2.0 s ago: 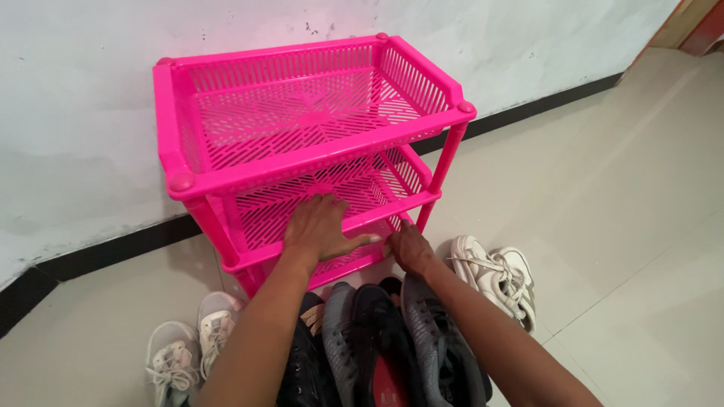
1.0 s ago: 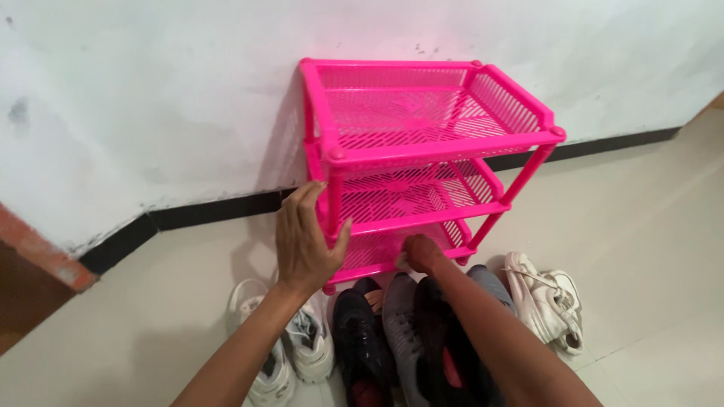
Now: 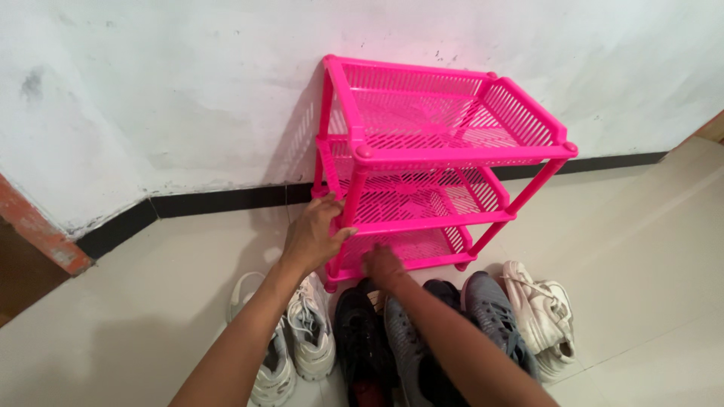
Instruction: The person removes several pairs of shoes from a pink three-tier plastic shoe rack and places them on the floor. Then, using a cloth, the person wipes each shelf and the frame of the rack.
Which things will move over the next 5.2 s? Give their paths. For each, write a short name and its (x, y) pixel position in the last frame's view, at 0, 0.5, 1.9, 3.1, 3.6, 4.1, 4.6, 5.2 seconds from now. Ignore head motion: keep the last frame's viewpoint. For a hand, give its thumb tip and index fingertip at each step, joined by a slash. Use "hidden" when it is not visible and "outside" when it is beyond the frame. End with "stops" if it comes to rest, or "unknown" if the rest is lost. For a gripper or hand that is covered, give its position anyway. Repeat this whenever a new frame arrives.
small pale yellow cloth: (368, 267) (376, 271) (419, 149) (506, 138) (436, 139) (526, 139) (424, 131) (523, 134)
left hand: (353, 232)/(345, 211) (350, 228)/(348, 201) (409, 121)/(383, 103) (403, 117)/(388, 111) (394, 113)/(384, 108) (392, 111)/(381, 107) (388, 108)/(377, 107) (383, 106)/(374, 106)
right hand: (368, 278)/(371, 268) (380, 271)/(373, 272) (434, 150)/(426, 134) (522, 135)/(521, 133) (444, 149)/(444, 132) (531, 145)/(532, 141) (422, 130)/(425, 129) (524, 135)/(525, 142)

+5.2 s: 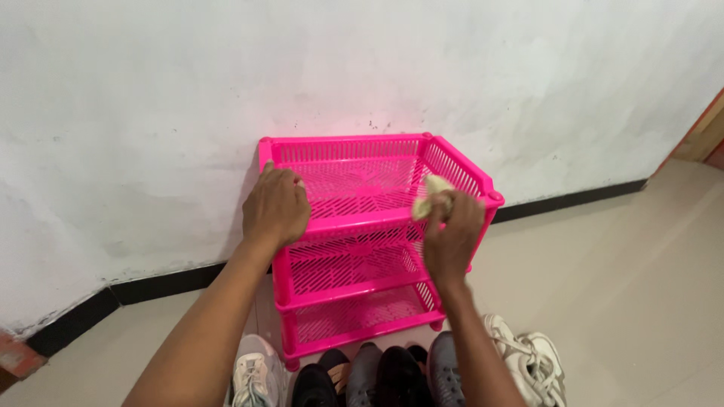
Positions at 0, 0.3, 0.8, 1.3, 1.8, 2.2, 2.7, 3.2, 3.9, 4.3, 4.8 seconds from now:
small pale yellow cloth: (432, 196) (345, 209) (440, 197) (355, 207) (440, 190) (392, 200) (389, 198) (385, 200) (440, 192) (325, 213) (440, 195)
right hand: (431, 197)/(438, 202) (342, 220)/(344, 204) (438, 209)/(439, 195) (346, 220)/(352, 212) (431, 203)/(433, 196) (382, 214)/(387, 208) (383, 215)/(387, 204) (377, 211)/(382, 204) (431, 198)/(433, 193) (322, 232)/(324, 217) (430, 208)/(432, 198)

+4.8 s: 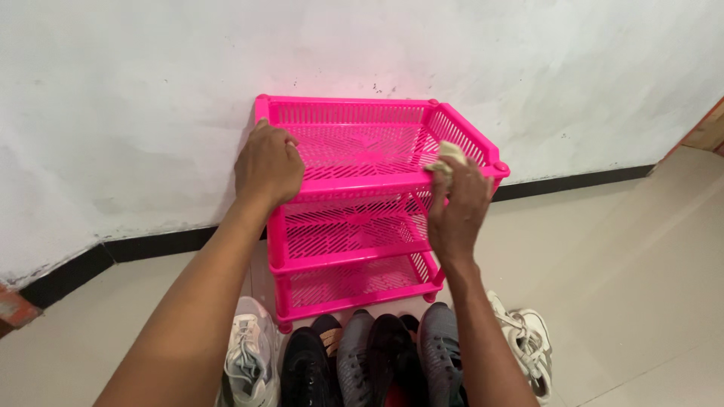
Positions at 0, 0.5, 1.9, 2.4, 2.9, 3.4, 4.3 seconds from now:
small pale yellow cloth: (447, 158) (342, 171) (418, 161) (316, 175) (418, 167) (323, 178) (350, 177)
right hand: (435, 171)/(438, 161) (337, 191)/(339, 176) (407, 172)/(410, 160) (313, 194)/(314, 176) (403, 180)/(407, 167) (325, 201)/(322, 180) (348, 198)/(345, 179)

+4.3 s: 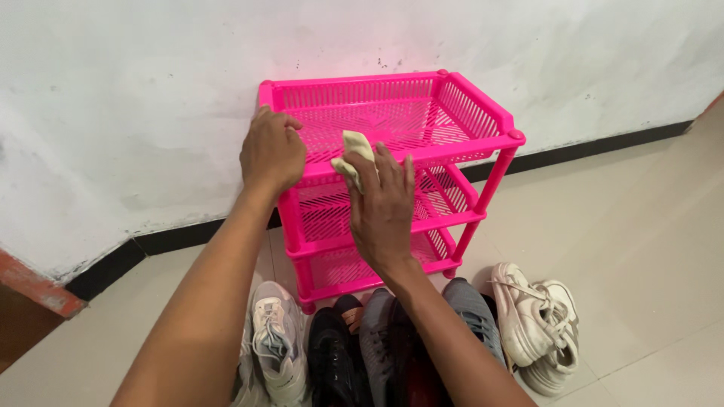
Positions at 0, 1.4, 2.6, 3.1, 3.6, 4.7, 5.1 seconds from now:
small pale yellow cloth: (354, 155) (402, 217) (373, 222) (428, 214) (313, 237) (383, 221) (395, 219)
left hand: (288, 129)/(298, 130) (293, 133)/(300, 136) (301, 135)/(300, 139) stops
right hand: (355, 176)/(350, 157) (398, 229)/(394, 227) (365, 237)/(367, 227) (410, 228)/(421, 214) (307, 272)/(310, 236) (371, 235)/(374, 222) (386, 238)/(386, 225)

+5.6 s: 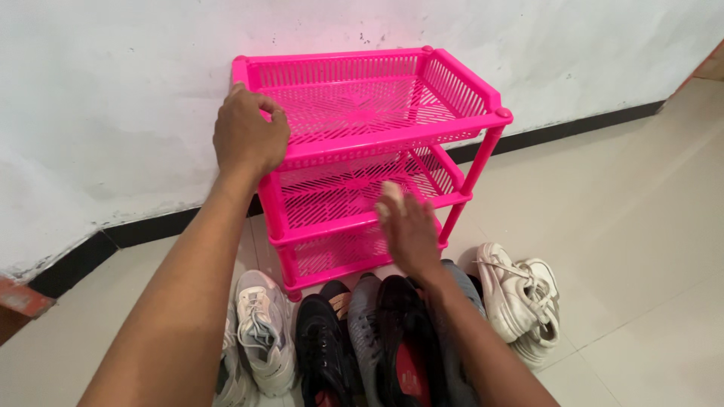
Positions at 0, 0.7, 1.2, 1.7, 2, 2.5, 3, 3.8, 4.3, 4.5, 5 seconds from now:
small pale yellow cloth: (389, 197) (393, 193) (358, 203) (352, 203) (418, 190) (334, 210) (383, 194) (378, 182) (316, 199) (313, 202) (374, 182)
right hand: (380, 216)/(382, 198) (384, 208)/(383, 199) (354, 225)/(348, 203) (349, 223)/(341, 212) (404, 202)/(408, 191) (329, 234)/(328, 211) (375, 203)/(374, 204) (373, 190)/(385, 185) (322, 202)/(319, 194) (320, 203)/(315, 194) (372, 183)/(376, 188)

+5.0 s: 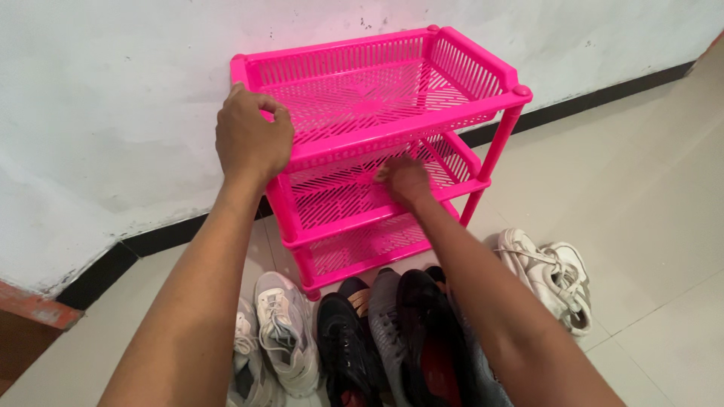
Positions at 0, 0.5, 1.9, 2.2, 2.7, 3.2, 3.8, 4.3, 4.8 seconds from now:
small pale yellow cloth: (382, 173) (382, 175) (450, 187) (425, 193) (317, 224) (386, 203) (356, 210) (287, 220) (289, 212)
left hand: (280, 110)/(278, 118) (278, 108)/(275, 116) (280, 110)/(275, 117) (279, 110)/(276, 116) (279, 107)/(274, 114) (246, 89)/(225, 81) (293, 234)/(280, 228) (283, 238)/(271, 215) (291, 241)/(277, 231)
right hand: (380, 174)/(385, 180) (385, 179)/(376, 179) (463, 194)/(451, 180) (442, 203)/(427, 186) (341, 233)/(320, 216) (400, 209)/(384, 194) (368, 216)/(354, 205) (286, 225)/(281, 213) (287, 217)/(283, 204)

